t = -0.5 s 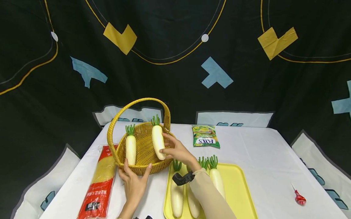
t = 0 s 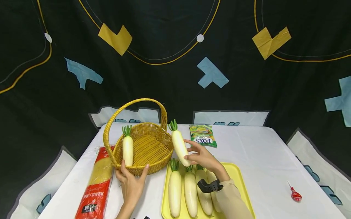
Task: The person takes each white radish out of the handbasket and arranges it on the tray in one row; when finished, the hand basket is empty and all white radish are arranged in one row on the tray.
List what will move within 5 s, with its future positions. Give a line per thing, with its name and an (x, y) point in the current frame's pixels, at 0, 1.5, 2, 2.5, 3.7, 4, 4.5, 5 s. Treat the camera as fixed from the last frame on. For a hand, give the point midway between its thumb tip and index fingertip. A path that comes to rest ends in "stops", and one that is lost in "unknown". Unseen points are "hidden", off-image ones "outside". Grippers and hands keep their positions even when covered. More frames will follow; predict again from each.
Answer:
white radish with green top: (180, 147) (229, 186) stops
right hand: (180, 148) (224, 183) (225, 177) (218, 161) (131, 143) (126, 145) (123, 148) (124, 149)

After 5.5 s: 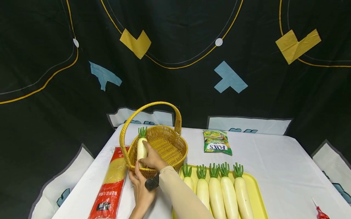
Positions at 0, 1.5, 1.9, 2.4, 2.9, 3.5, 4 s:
white radish with green top: (142, 151) (154, 144) (172, 151) (210, 167) (256, 195) (256, 200) (255, 202)
right hand: (138, 150) (153, 138) (171, 145) (209, 160) (253, 185) (252, 192) (246, 195)

